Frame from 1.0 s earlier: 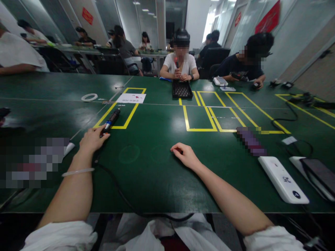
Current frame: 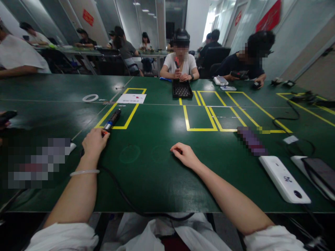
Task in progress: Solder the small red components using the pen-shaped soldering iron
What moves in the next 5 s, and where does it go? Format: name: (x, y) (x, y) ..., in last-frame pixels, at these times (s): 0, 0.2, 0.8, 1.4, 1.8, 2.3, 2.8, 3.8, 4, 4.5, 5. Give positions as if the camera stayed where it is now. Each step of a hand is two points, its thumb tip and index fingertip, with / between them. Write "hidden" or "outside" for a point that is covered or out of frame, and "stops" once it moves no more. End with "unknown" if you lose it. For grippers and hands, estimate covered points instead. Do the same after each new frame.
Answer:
black pen-shaped corded tool with blue label: (110, 123) (110, 123) (109, 125) (109, 125) (109, 125) (109, 125) (111, 121) (156, 132) (167, 136) (170, 137) (167, 135)
left hand: (111, 134)/(106, 134) (109, 132)/(104, 132) (165, 149)/(166, 144) (168, 153)/(168, 151) (168, 151)/(170, 148) (168, 152)/(170, 149) (125, 131)/(117, 122) (159, 148)/(155, 136) (167, 153)/(166, 140) (169, 155)/(169, 140) (166, 150)/(165, 136)
right hand: (174, 151)/(171, 152) (174, 151)/(171, 151) (171, 153)/(169, 145) (170, 155)/(169, 151) (170, 150)/(171, 151) (170, 150)/(171, 148) (171, 150)/(172, 148) (170, 150)/(172, 148) (171, 150)/(173, 148) (172, 151)/(171, 152) (173, 151)/(170, 150)

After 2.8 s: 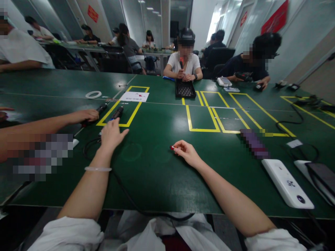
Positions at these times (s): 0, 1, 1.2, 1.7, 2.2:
black pen-shaped corded tool with blue label: (115, 119) (160, 131) (171, 135) (174, 137) (172, 134)
left hand: (128, 129)/(120, 119) (162, 147)/(158, 135) (170, 153)/(169, 139) (171, 154)/(171, 140) (168, 149)/(168, 135)

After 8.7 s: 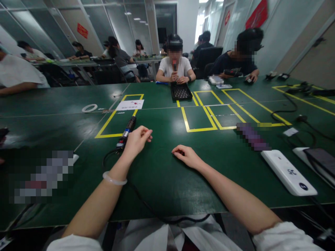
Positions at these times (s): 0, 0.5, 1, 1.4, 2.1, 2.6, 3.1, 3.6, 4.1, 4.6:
black pen-shaped corded tool with blue label: (127, 133) (127, 133) (127, 133) (127, 133) (127, 133) (127, 133) (134, 133) (141, 133) (169, 138) (170, 139)
left hand: (145, 131)/(144, 133) (177, 150)/(180, 143) (173, 150)/(174, 147) (172, 150)/(173, 148) (173, 150)/(175, 148) (163, 142)/(163, 142) unknown
right hand: (175, 154)/(172, 154) (173, 155)/(172, 151) (174, 151)/(175, 148) (175, 151)/(175, 148) (175, 149)/(175, 147) (175, 151)/(174, 149) (175, 150)/(174, 148) (174, 150)/(174, 149) (176, 151)/(177, 150) (176, 152)/(176, 151)

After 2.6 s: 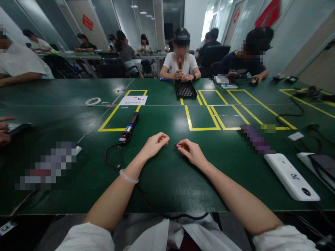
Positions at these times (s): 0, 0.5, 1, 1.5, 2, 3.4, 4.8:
black pen-shaped corded tool with blue label: (129, 128) (137, 129) (145, 129) (174, 135) (175, 136) (134, 125) (115, 127)

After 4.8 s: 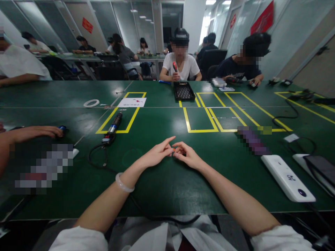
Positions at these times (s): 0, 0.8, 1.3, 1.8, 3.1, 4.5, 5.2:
black pen-shaped corded tool with blue label: (113, 129) (113, 129) (113, 129) (113, 129) (132, 130) (170, 139) (141, 128)
left hand: (173, 149)/(176, 137) (174, 153)/(176, 148) (175, 154)/(176, 150) (172, 151)/(172, 150) (137, 141)/(130, 135) (174, 154)/(170, 141) (143, 139)/(138, 130)

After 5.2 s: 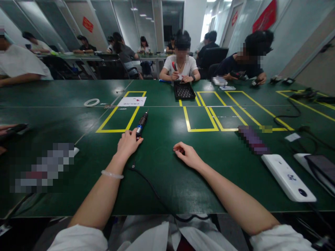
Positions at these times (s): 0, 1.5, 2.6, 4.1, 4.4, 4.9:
black pen-shaped corded tool with blue label: (140, 128) (114, 128) (114, 128) (117, 127) (131, 129) (171, 137)
small red component: hidden (164, 144) (174, 150) (172, 150) (172, 151) (175, 150)
left hand: (142, 138)/(137, 130) (164, 145)/(166, 143) (173, 153)/(175, 149) (122, 139)/(115, 133) (139, 141)/(131, 134) (170, 154)/(169, 140)

